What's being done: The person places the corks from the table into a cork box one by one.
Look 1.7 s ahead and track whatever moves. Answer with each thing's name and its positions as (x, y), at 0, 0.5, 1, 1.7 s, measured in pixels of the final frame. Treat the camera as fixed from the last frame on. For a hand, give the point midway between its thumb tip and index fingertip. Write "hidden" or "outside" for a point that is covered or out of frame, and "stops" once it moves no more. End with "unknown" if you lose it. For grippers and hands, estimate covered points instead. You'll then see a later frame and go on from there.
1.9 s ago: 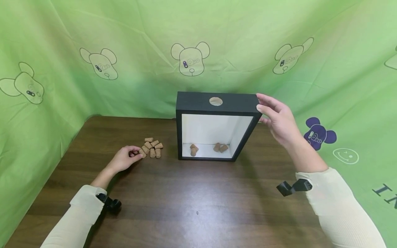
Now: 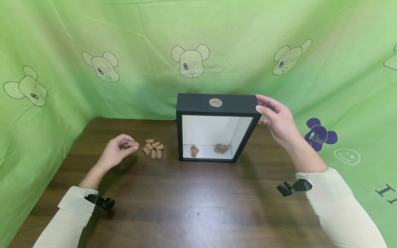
tan cork: (133, 144) (130, 129) (137, 112) (150, 100)
left hand: (146, 145) (144, 130) (151, 112) (162, 98)

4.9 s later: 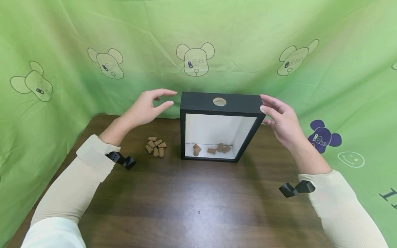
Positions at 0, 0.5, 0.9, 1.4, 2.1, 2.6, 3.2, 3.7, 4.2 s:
left hand: (185, 98) (166, 111) (156, 122) (152, 136) (156, 146) (158, 150) (160, 154) (159, 154) (155, 146)

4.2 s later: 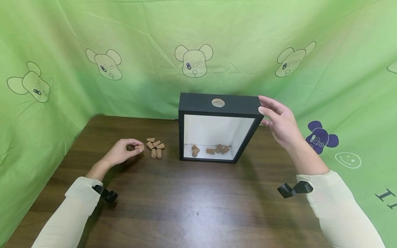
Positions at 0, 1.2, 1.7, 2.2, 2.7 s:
tan cork: (140, 147) (148, 118) (156, 105) (170, 97) (185, 96)
left hand: (154, 148) (163, 118) (172, 106) (187, 97) (201, 96)

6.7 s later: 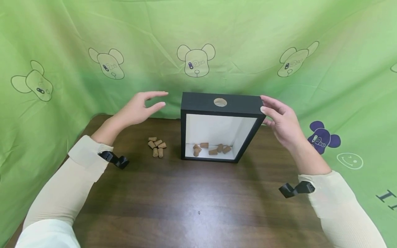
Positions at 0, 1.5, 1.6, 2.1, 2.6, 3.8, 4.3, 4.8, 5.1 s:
tan cork: (151, 145) (151, 145) (151, 145) (151, 145) (151, 147) (149, 148) (146, 145) (142, 138) (141, 130)
left hand: (177, 99) (157, 141) (158, 142) (161, 145) (161, 148) (161, 148) (158, 145) (154, 137) (155, 130)

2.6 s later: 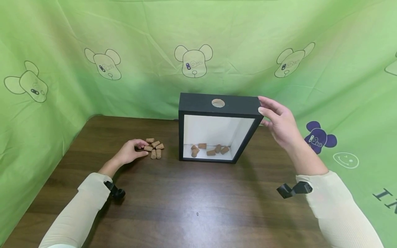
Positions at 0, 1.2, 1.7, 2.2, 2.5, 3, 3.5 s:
tan cork: (148, 148) (147, 149) (143, 146) (140, 139) (139, 131) (142, 119) (148, 106)
left hand: (159, 149) (158, 149) (155, 146) (152, 138) (152, 131) (156, 119) (162, 107)

